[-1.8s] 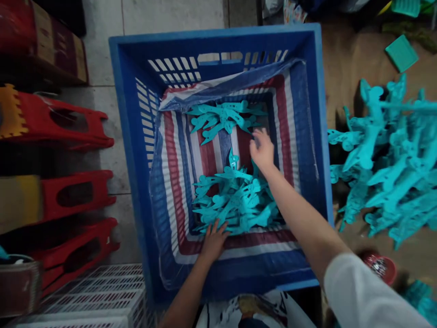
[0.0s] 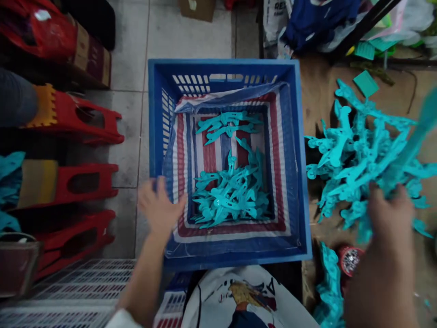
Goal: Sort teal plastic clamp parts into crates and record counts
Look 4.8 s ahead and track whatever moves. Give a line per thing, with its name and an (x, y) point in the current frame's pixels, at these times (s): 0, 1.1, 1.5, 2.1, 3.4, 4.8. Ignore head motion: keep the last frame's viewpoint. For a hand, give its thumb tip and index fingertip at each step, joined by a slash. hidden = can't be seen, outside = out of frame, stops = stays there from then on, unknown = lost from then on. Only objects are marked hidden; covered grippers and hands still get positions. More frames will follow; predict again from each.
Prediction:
teal plastic clamp part: hidden hidden (255, 175) (346, 160) hidden hidden
teal plastic clamp part: hidden (219, 156) (216, 181) hidden hidden hidden
teal plastic clamp part: (229, 124) (229, 124) (229, 124) (229, 124) (216, 143) hidden
left hand: (191, 196)/(172, 179) (180, 185)/(164, 174) (217, 200)/(218, 190) (204, 197)/(189, 175) (167, 179)/(155, 167) outside/(140, 266)

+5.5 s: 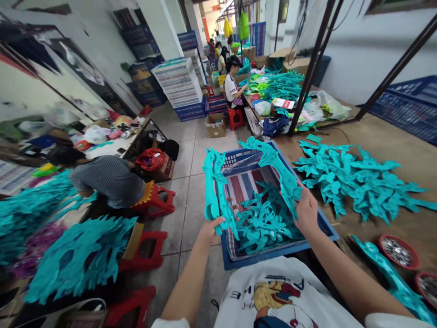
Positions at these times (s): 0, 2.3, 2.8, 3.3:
teal plastic clamp part: hidden (250, 199) (251, 195) (236, 195)
right hand: (309, 189)/(299, 180) (258, 212)/(258, 203) (316, 169)/(333, 158) (246, 254)/(244, 216)

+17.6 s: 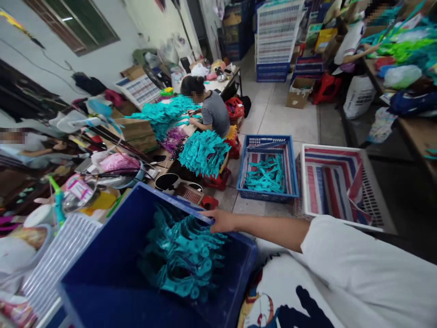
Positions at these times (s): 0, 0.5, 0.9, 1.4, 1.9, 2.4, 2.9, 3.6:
solid dark blue bin of teal parts: (160, 264) (245, 210) (279, 178) (264, 143) (253, 129) (251, 128) (256, 125) (270, 126)
right hand: (211, 233)/(193, 216) (299, 191)/(280, 173) (323, 173)/(316, 163) (293, 147)/(294, 144) (271, 138)/(272, 135) (266, 140)/(269, 138) unknown

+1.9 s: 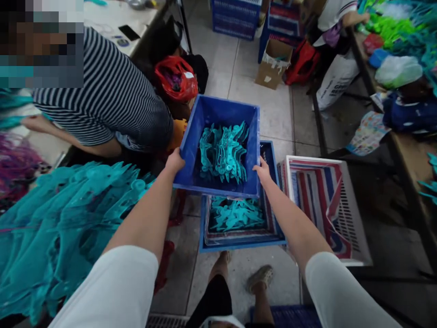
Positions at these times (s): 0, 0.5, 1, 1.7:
blue slotted crate with striped liner: (242, 210) (242, 210) (248, 201) (252, 193)
solid dark blue bin of teal parts: (220, 146) (216, 144) (225, 140) (250, 142)
left hand: (183, 161)/(182, 156) (232, 189)/(227, 179) (230, 198)/(228, 197) (232, 197)/(230, 196)
right hand: (254, 167)/(253, 155) (244, 168)/(248, 159) unknown

